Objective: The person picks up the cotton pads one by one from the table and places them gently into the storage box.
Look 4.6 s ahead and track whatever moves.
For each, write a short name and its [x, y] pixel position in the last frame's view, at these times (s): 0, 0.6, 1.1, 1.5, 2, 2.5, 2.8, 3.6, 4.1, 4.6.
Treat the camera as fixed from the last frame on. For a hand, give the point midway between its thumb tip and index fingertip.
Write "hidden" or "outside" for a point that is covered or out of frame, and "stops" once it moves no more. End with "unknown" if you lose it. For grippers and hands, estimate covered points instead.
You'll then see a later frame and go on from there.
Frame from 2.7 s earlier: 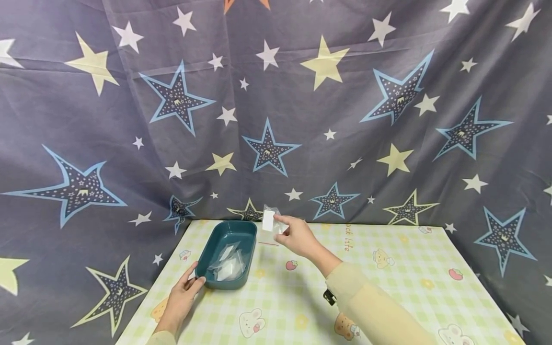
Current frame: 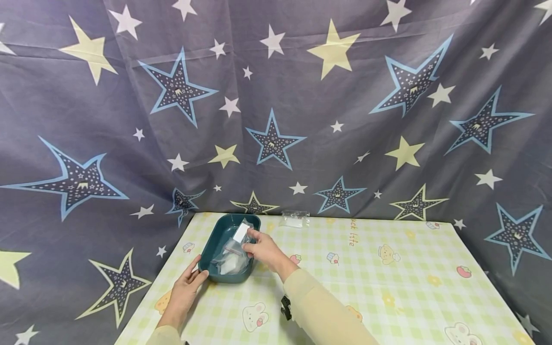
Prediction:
clear bag with cotton pad: [238, 238] [235, 248] stops
right hand: [238, 236] [235, 247] [234, 250] [235, 248] [252, 239] [290, 238] stops

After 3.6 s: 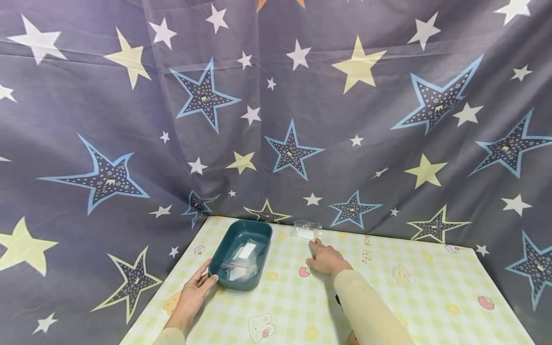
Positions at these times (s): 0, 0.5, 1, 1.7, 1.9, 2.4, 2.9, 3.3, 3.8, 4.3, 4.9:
clear bag with cotton pad: [307, 231] [307, 230] [307, 235] [334, 266] [342, 273] [348, 284] [346, 284] stops
right hand: [301, 250] [300, 248] [303, 250] [335, 281] [343, 292] [348, 297] [346, 269] [343, 272] [342, 274] stops

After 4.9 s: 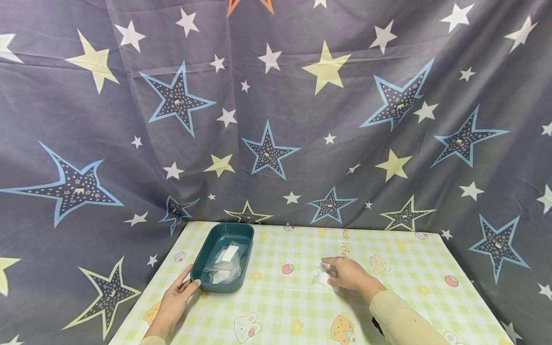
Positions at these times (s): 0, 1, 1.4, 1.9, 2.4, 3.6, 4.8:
clear bag with cotton pad: [323, 276] [327, 280] [326, 278] [325, 276] [327, 272] [326, 261] [318, 255]
right hand: [318, 268] [317, 271] [319, 267] [321, 263] [325, 260] [325, 250] [316, 245]

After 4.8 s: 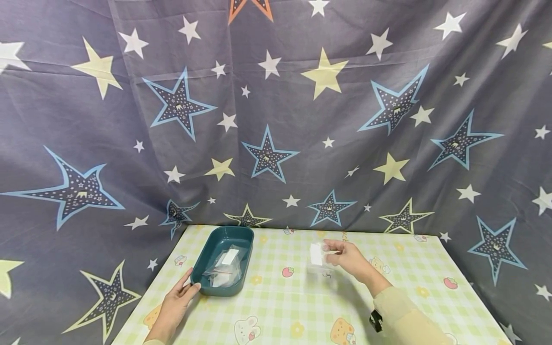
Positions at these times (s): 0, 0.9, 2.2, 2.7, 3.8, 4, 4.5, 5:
clear bag with cotton pad: [318, 258] [305, 246] [282, 241] [267, 240] [230, 257] [228, 258] [230, 254] [226, 260]
right hand: [316, 247] [303, 241] [281, 236] [268, 235] [234, 249] [232, 251] [234, 254] [229, 260]

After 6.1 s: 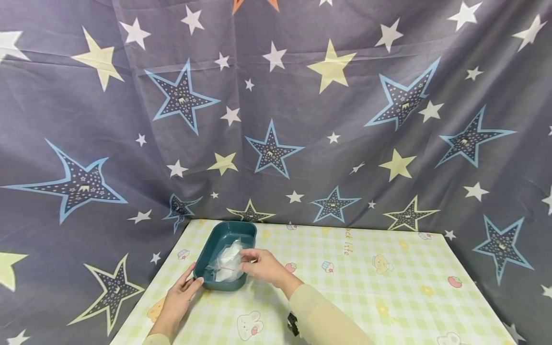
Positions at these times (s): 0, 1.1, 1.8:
right hand: [233, 258] [299, 243] [319, 253]

